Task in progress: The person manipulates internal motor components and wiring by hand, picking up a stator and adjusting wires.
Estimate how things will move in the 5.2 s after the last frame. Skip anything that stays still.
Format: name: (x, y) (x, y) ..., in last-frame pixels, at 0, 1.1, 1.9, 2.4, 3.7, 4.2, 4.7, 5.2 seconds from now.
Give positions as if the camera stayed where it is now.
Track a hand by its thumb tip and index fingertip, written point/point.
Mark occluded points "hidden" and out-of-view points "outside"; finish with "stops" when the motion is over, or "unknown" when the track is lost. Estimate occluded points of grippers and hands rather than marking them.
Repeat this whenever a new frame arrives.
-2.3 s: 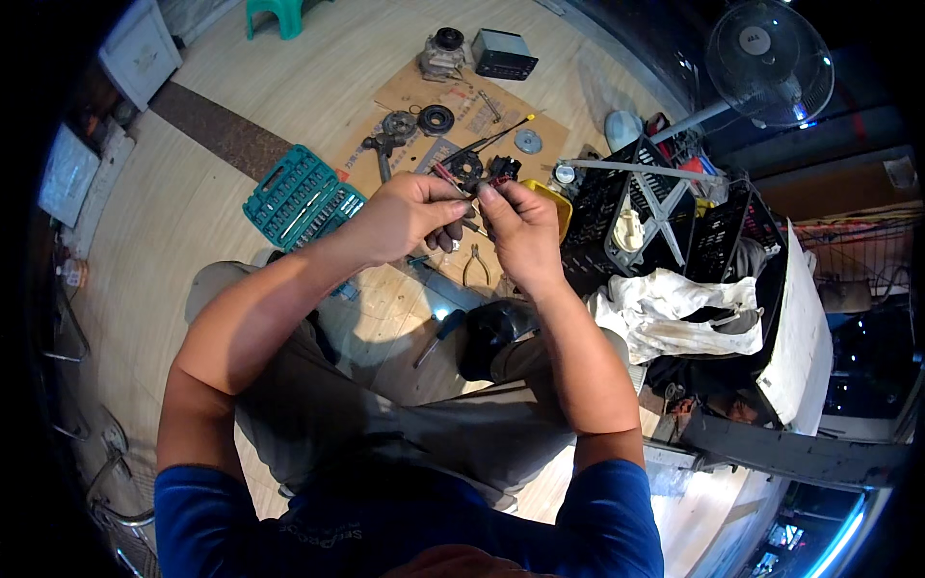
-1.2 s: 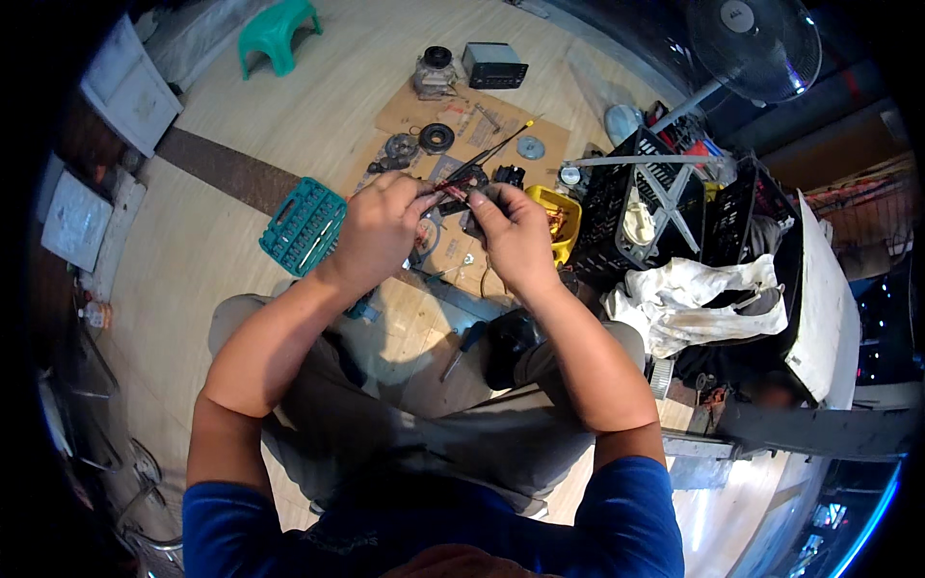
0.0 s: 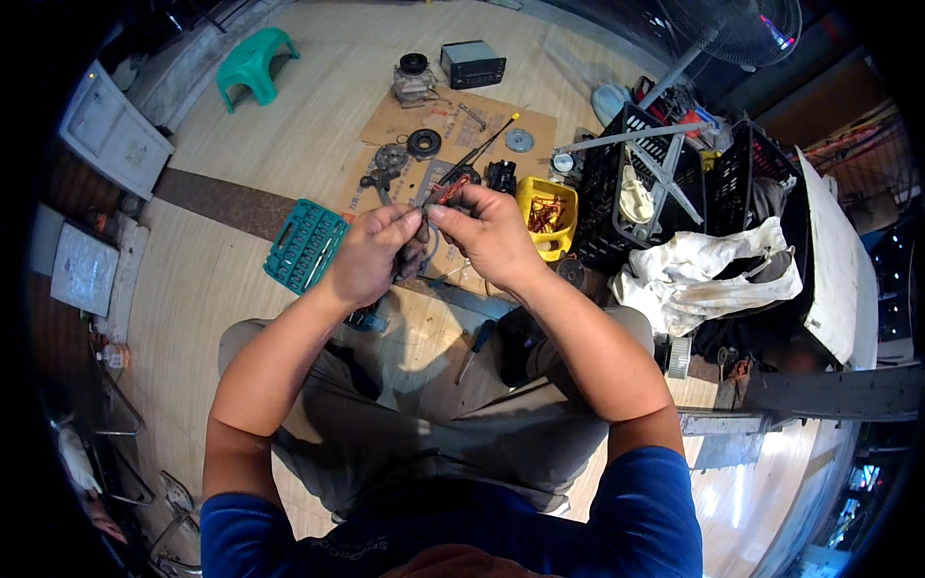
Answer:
small copper coil component with wire: (425, 212) (433, 218) (424, 224) (426, 231) (432, 225) (427, 226) stops
left hand: (413, 213)/(430, 231) (429, 235)/(425, 250) (425, 236)/(423, 232) (430, 250)/(430, 267) (420, 245)/(423, 235) stops
right hand: (432, 211)/(433, 217) (437, 213)/(432, 210) (428, 222)/(426, 218) (431, 236)/(435, 231) (437, 216)/(436, 233) (439, 221)/(432, 228) (433, 229)/(429, 227) (427, 230)/(425, 225)

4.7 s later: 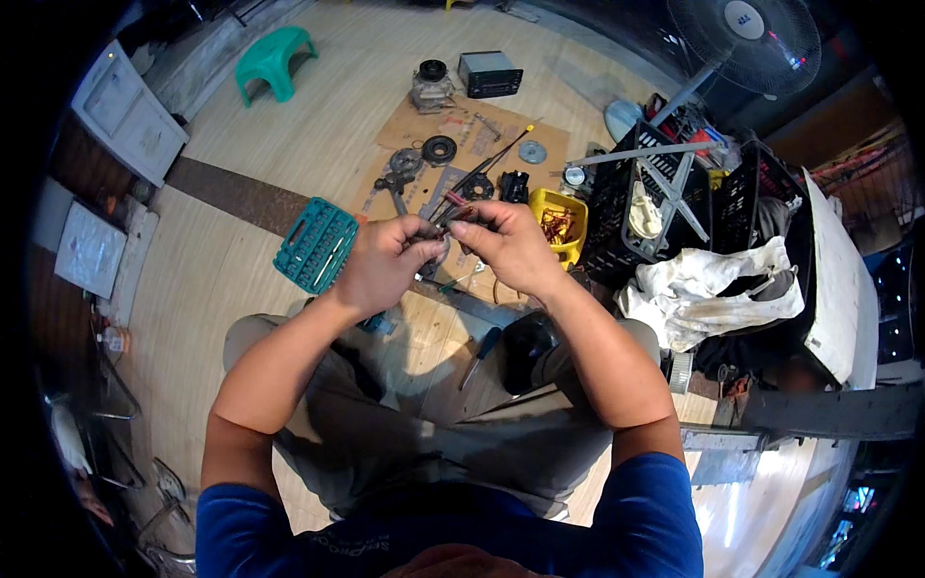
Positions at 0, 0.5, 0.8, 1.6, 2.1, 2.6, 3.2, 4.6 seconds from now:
left hand: (439, 242)/(440, 241) (439, 245)/(439, 242) (442, 258)/(448, 261) (435, 247)/(433, 243) stops

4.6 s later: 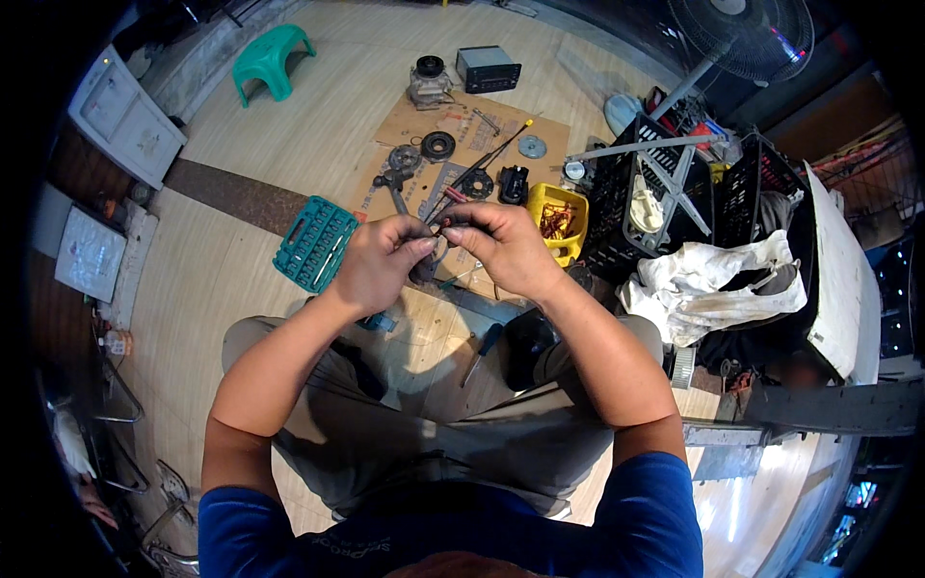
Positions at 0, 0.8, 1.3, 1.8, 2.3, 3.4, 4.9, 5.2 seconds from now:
left hand: (431, 242)/(427, 242) (436, 256)/(435, 252) (433, 249)/(430, 244) (430, 245)/(435, 249) (428, 247)/(429, 254) (432, 252)/(426, 252) (435, 256)/(435, 259) (432, 262)/(439, 266)

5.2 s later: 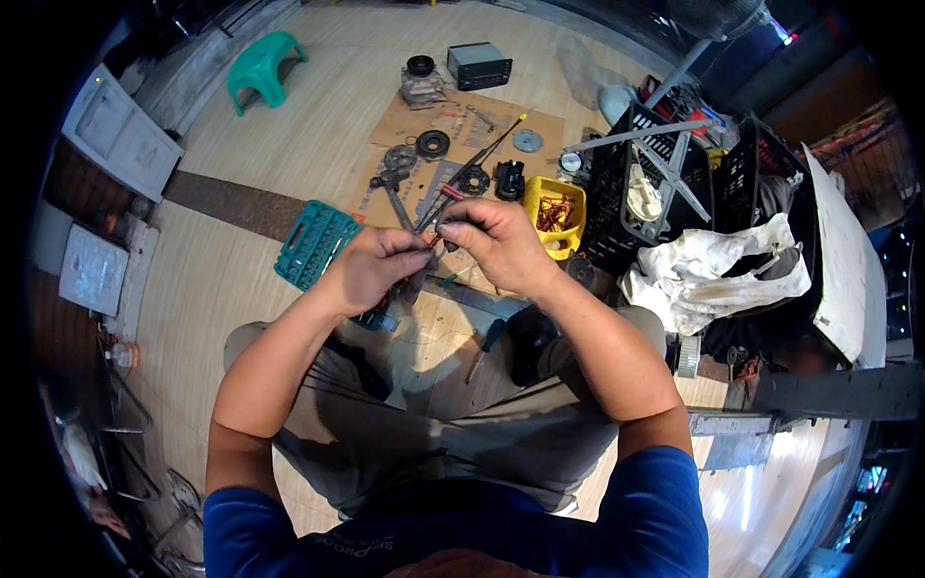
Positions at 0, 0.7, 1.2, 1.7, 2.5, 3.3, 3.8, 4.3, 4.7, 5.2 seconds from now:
small copper coil component with wire: (435, 240) (435, 242) (437, 244) (438, 242) (444, 234) (444, 231) (445, 222) (439, 224) (451, 235) (542, 257)
left hand: (425, 258)/(432, 262) (427, 255)/(430, 256) (429, 262)/(436, 263) (427, 261)/(429, 263) (434, 253)/(437, 260) (431, 245)/(441, 251) (434, 237)/(436, 236) (431, 235)/(439, 239) (440, 249)/(436, 240) (379, 221)/(368, 198)
right hand: (445, 232)/(441, 227) (446, 233)/(443, 226) (443, 233)/(442, 227) (448, 234)/(462, 234) (453, 217)/(451, 219) (456, 210)/(447, 215) (455, 198)/(446, 207) (438, 214)/(436, 223) (461, 221)/(456, 226) (542, 258)/(541, 253)

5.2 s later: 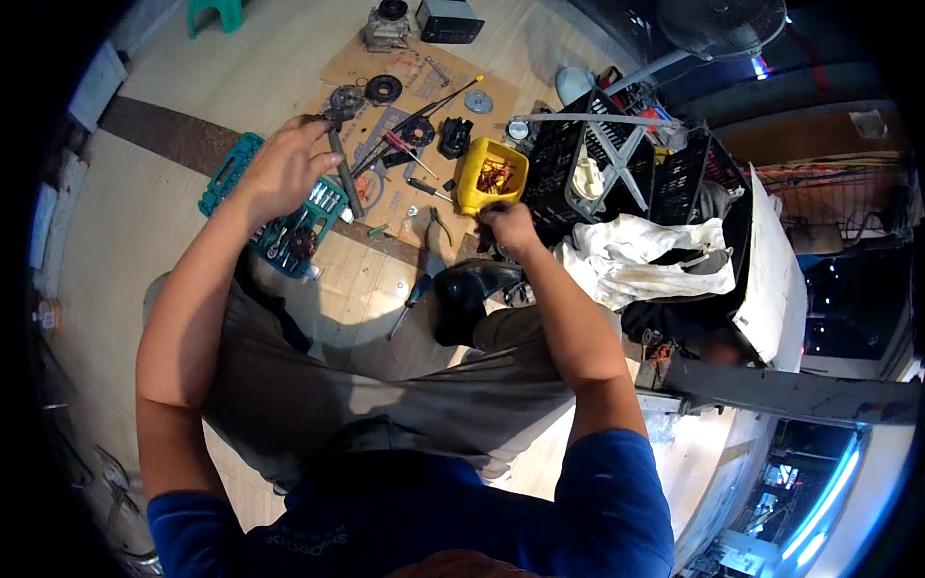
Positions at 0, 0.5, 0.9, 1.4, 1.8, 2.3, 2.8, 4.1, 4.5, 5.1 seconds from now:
small copper coil component with wire: (483, 217) (510, 198) hidden hidden hidden hidden hidden hidden hidden hidden
round copper-wound motor stator: (302, 243) (302, 243) (302, 243) (302, 243) (302, 243) (302, 243) (311, 244) (349, 187) (361, 226) (367, 223)
small dark scrap piece: hidden hidden hidden (318, 288) (314, 284) (309, 279) (319, 289) (677, 400) hidden hidden
left hand: (335, 156)/(325, 130) (314, 150)/(302, 127) (278, 123)/(261, 119) (244, 132)/(239, 138) (236, 161)/(243, 162) (270, 151)/(263, 147) (308, 257)/(311, 236) (356, 155)/(362, 155) (363, 218)/(372, 191) (362, 194)/(372, 192)
right hand: (483, 218)/(482, 213) (508, 196)/(511, 195) (427, 267)/(430, 256) (311, 286)/(312, 287) (287, 264)/(285, 267) (302, 280)/(305, 284) (319, 295)/(322, 296) (678, 404)/(678, 404) (552, 503)/(566, 495) (453, 308)/(469, 271)

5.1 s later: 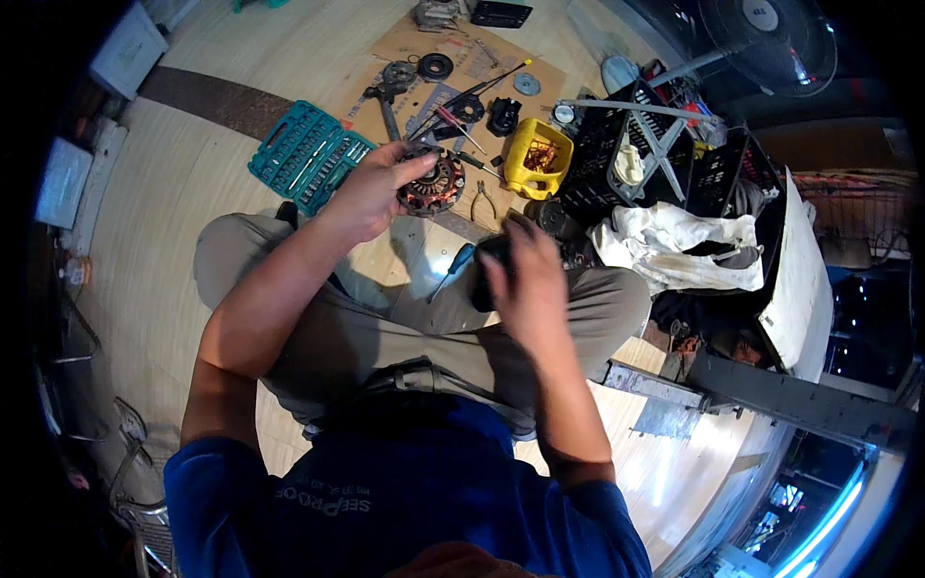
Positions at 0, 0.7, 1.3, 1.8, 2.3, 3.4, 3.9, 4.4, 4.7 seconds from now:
round copper-wound motor stator: (429, 181) (417, 175) (417, 182) (407, 172) (397, 164) (388, 160) (320, 121) (407, 178) (420, 185)
left hand: (427, 155)/(434, 155) (410, 151)/(424, 157) (416, 159)/(422, 159) (415, 156)/(412, 151) (389, 142)/(404, 147) (372, 136)/(381, 143) (311, 109)/(324, 110) (399, 160)/(404, 155) (425, 166)/(428, 160)
right hand: (503, 264)/(520, 230) (440, 245)/(439, 237) (514, 214)/(514, 214) (469, 330)/(460, 316) (533, 297)/(532, 300) (617, 545)/(611, 550) outside (611, 452)/(620, 440) (459, 257)/(471, 236)

